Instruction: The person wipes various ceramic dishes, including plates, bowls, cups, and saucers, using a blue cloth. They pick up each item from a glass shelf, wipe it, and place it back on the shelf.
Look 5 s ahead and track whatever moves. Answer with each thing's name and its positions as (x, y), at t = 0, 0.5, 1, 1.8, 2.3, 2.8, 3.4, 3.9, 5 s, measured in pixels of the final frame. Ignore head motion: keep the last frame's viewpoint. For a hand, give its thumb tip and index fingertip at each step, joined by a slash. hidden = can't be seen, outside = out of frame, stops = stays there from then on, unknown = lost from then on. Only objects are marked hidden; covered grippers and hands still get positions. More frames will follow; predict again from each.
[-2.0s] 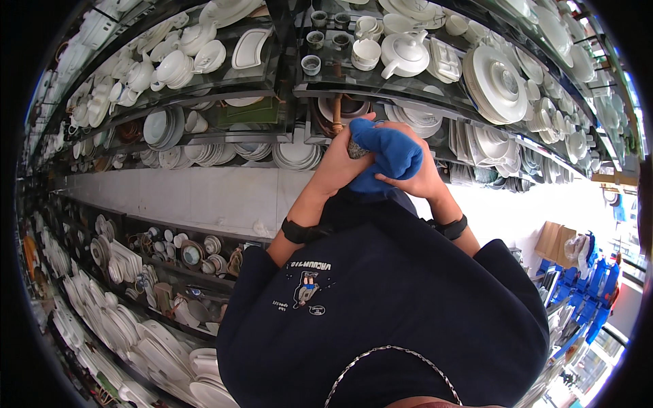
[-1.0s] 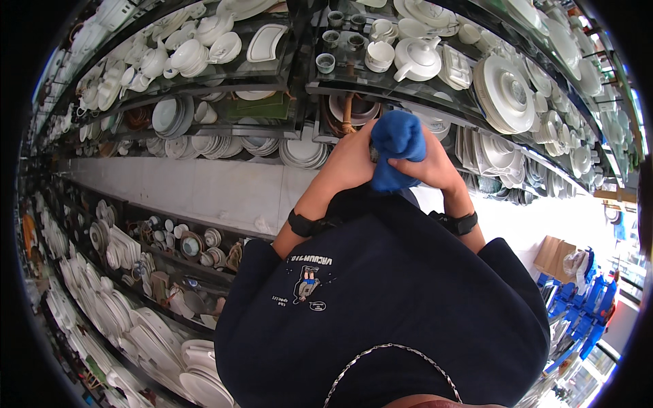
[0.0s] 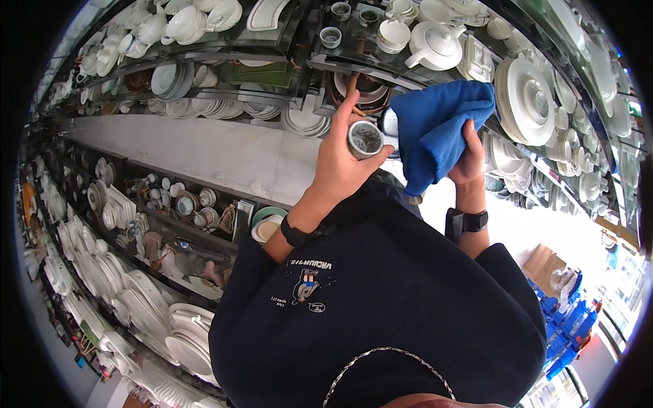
blue cloth: (434, 129) (414, 143) (400, 127) (382, 134) (387, 136) (387, 140) (382, 137) (388, 133) (405, 115)
small gray-green teacup: (364, 140) (402, 146) (365, 117) (366, 40) (368, 45) (366, 44) stops
left hand: (390, 151)/(362, 97) (409, 164)/(401, 131) (374, 137)/(379, 103) (367, 53)/(368, 31) (362, 57)/(369, 37) (358, 55)/(368, 33) (359, 57)/(367, 30) (316, 68)/(302, 43) (341, 48)/(332, 27)
right hand: (471, 120)/(440, 101) (418, 143)/(394, 131) (402, 111)/(396, 108) (406, 119)/(386, 115) (408, 119)/(388, 115) (411, 124)/(391, 119) (402, 122)/(383, 118) (417, 119)/(394, 111) (460, 129)/(427, 90)

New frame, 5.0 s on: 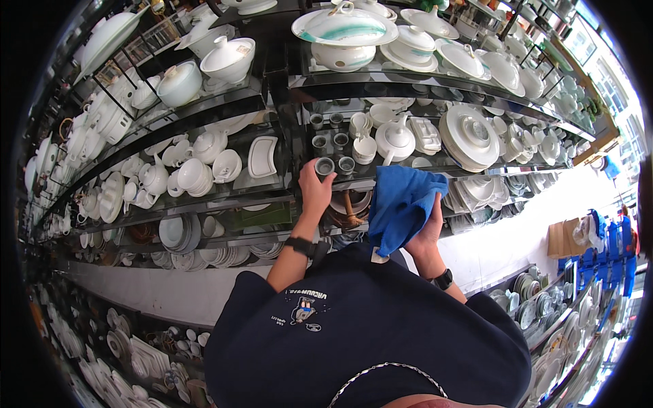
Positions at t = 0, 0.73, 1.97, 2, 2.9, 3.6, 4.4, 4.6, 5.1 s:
blue cloth: (402, 204) (343, 241) (361, 220) (361, 220) (365, 216) (336, 219) (330, 242) (348, 226) (359, 235)
small gray-green teacup: (324, 167) (311, 261) (315, 243) (315, 243) (312, 241) (328, 252) (333, 251) (335, 251) (324, 222)
left hand: (332, 174)/(320, 160) (322, 259)/(329, 237) (306, 220)/(321, 228) (306, 220)/(321, 228) (297, 220)/(318, 225) (326, 226)/(330, 223) (335, 240)/(338, 227) (333, 233)/(333, 230) (321, 224)/(333, 215)
right hand: (440, 192)/(407, 179) (335, 248)/(332, 229) (383, 206)/(361, 198) (388, 205)/(362, 196) (357, 231)/(367, 194) (337, 239)/(337, 191) (338, 247)/(332, 215) (336, 244)/(350, 208) (360, 227)/(350, 228)

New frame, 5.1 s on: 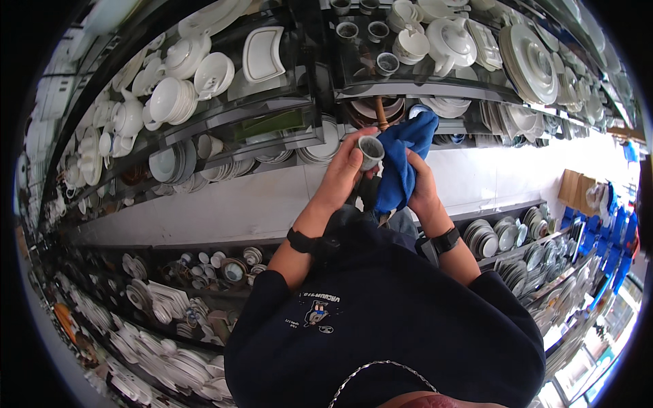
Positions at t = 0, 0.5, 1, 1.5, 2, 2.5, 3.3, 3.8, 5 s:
blue cloth: (402, 158) (402, 167) (403, 158) (406, 147) (406, 144) (405, 151) (403, 148) (376, 163) (335, 129)
small gray-green teacup: (369, 152) (354, 75) (358, 67) stops
curved white gold-trimmed dishes: (263, 54) (263, 54) (263, 54) (263, 54) (263, 54) (263, 54) (263, 54) (266, 50) (287, 106)
left hand: (360, 149)/(374, 133) (367, 89)/(344, 81) (367, 82)/(351, 63) (364, 77)/(347, 51) (359, 83)/(334, 56) (352, 79)/(338, 57) (292, 73)/(263, 61) (294, 64)/(256, 52) (302, 149)/(290, 127)
right hand: (405, 149)/(391, 147) (412, 154)/(398, 154) (413, 141)/(397, 144) (413, 130)/(397, 134) (411, 129)/(394, 133) (410, 134)/(393, 140) (410, 132)/(393, 133) (384, 147)/(369, 147) (306, 136)/(313, 116)

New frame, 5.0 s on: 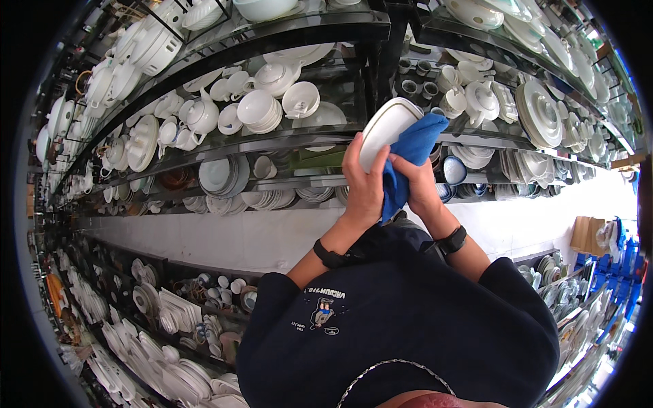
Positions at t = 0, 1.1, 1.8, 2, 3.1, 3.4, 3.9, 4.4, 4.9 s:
blue cloth: (410, 155) (392, 159) (364, 166) (357, 175) (329, 168) (326, 180) (354, 210) (403, 188) (386, 187)
curved white gold-trimmed dishes: (387, 131) (363, 165) hidden hidden (310, 139) (311, 141) (329, 154) (334, 178) (355, 170)
left hand: (384, 168)/(386, 146) (361, 172)/(368, 167) (337, 170)/(362, 158) (331, 169)/(354, 156) (311, 162)/(324, 148) (286, 157)/(321, 139) (291, 149)/(340, 131) (318, 165)/(335, 152) (348, 170)/(351, 171)
right hand: (392, 156)/(393, 145) (374, 163)/(407, 139) (355, 194)/(361, 154) (352, 207)/(350, 167) (337, 186)/(326, 152) (341, 201)/(324, 169) (361, 230)/(343, 203) (400, 201)/(399, 186) (374, 191)/(388, 170)

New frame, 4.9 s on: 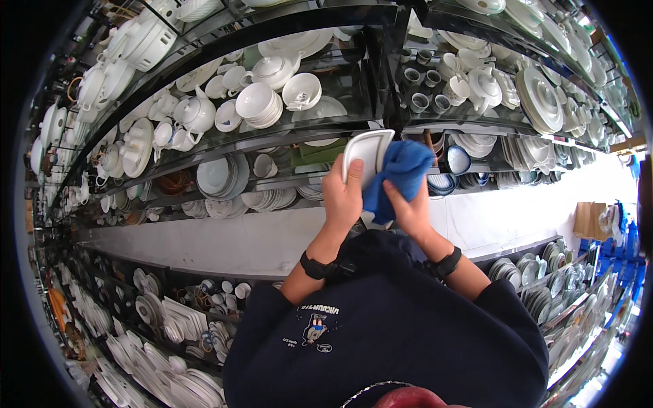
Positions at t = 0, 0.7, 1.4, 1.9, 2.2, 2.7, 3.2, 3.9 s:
blue cloth: (399, 176) (405, 158) (413, 164) (411, 160) (412, 162) (413, 164) (414, 167) (391, 157)
curved white gold-trimmed dishes: (367, 159) (375, 134) (351, 94) (355, 86) stops
left hand: (360, 159)/(361, 161) (365, 151)/(362, 155) (339, 97)/(339, 112) (347, 87)/(340, 103) (350, 87)/(341, 104) (351, 91)/(337, 105) (352, 99)/(335, 105) (310, 107)/(297, 94)
right hand: (386, 182)/(400, 159) (392, 160)/(404, 146) (408, 163)/(415, 152) stops

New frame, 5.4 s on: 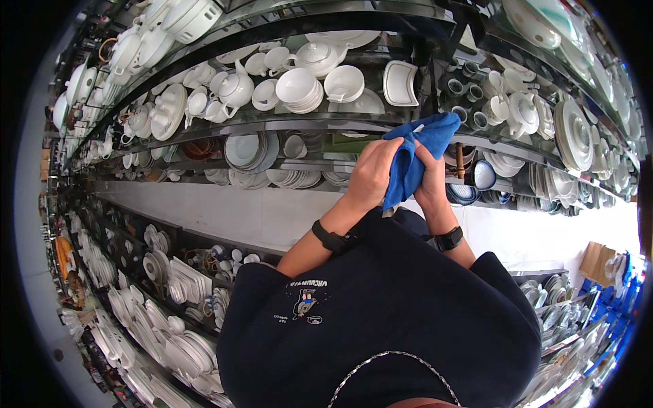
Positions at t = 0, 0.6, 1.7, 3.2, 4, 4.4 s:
blue cloth: (413, 155) (452, 180) (422, 172) (451, 167) (445, 165) (444, 164)
small white rectangular ceramic rest: (413, 132) (437, 173) hidden (417, 111) (396, 68) (395, 70)
left hand: (392, 162)/(401, 139) (430, 191)/(434, 162) (405, 159)/(414, 153) (410, 123)/(405, 106) (390, 73)/(387, 61) (387, 76)/(387, 63)
right hand: (415, 142)/(414, 135) (448, 182)/(443, 164) (412, 177)/(420, 155) (453, 156)/(455, 151) (446, 155)/(445, 151) (445, 154)/(444, 150)

